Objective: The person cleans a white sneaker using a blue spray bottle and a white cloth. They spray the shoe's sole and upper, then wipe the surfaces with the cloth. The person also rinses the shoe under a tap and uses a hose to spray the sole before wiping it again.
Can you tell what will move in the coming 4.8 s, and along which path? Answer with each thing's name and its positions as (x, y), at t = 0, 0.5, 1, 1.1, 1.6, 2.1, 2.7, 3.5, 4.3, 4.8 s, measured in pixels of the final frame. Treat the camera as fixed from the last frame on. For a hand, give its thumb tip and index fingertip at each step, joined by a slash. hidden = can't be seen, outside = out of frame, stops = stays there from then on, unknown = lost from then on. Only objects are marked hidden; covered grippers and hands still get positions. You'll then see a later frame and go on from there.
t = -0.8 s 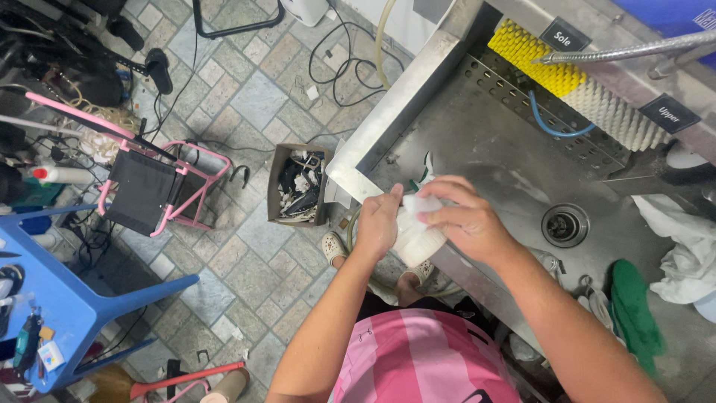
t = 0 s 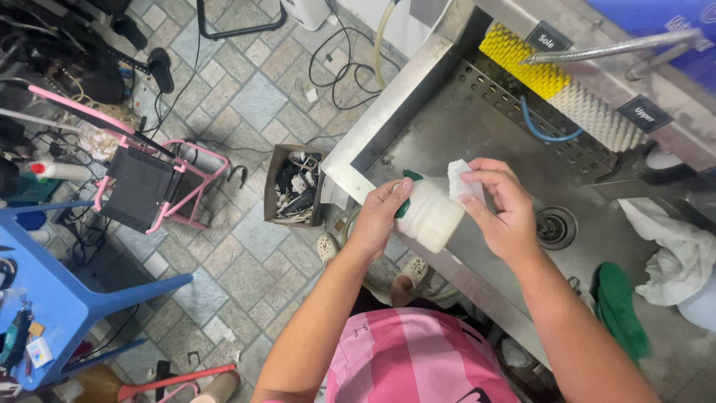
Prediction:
white sneaker with green trim: (427, 213) (444, 177) (432, 148) (428, 152) (444, 145) (362, 174) (371, 156) (374, 130) (363, 117) (394, 127)
white cleaning sponge: (463, 182) (471, 215) (448, 164) (448, 161) (466, 162) (407, 155) (379, 151) (416, 106) (412, 108) (421, 70)
left hand: (407, 184)/(422, 192) (427, 168)/(451, 164) (431, 135)/(448, 147) (430, 132)/(447, 144) (414, 117)/(447, 123) (313, 169)/(334, 155) (357, 154)/(383, 156) (353, 133)/(384, 124) (394, 137)/(377, 140) (411, 149)/(389, 143)
right hand: (458, 200)/(461, 180) (457, 228)/(468, 215) (449, 179)/(442, 163) (450, 174)/(442, 158) (449, 179)/(454, 175) (410, 165)/(413, 150) (389, 163)/(386, 142) (411, 133)/(403, 119) (430, 112)/(422, 94) (407, 84)/(426, 45)

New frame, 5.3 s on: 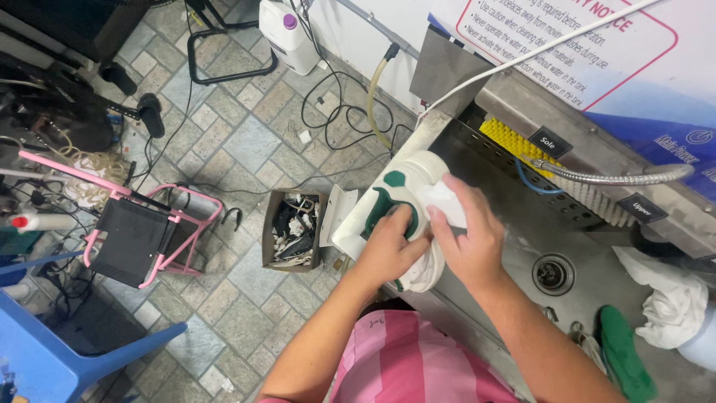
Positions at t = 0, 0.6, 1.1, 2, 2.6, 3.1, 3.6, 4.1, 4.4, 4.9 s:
white sneaker with green trim: (412, 213) (408, 208) (390, 188) (447, 188) (434, 200) (370, 235) (371, 230) (376, 223) (370, 215) (365, 223)
white cleaning sponge: (444, 204) (447, 217) (444, 236) (526, 205) (522, 223) (410, 214) (393, 204) (408, 194) (400, 205) (394, 195)
left hand: (430, 236)/(414, 226) (430, 244)/(426, 203) (405, 221)/(398, 167) (451, 217)/(464, 196) (429, 221)/(443, 199) (368, 237)/(378, 228) (372, 229)/(390, 211) (371, 224)/(387, 206) (365, 196)/(384, 188) (372, 254)/(379, 232)
right hand: (435, 205)/(451, 176) (435, 214)/(455, 188) (438, 240)/(449, 213) (542, 203)/(549, 184) (528, 232)/(547, 208) (402, 231)/(415, 203) (401, 217)/(393, 200) (410, 207)/(408, 192) (395, 220)/(404, 206) (391, 213)/(395, 191)

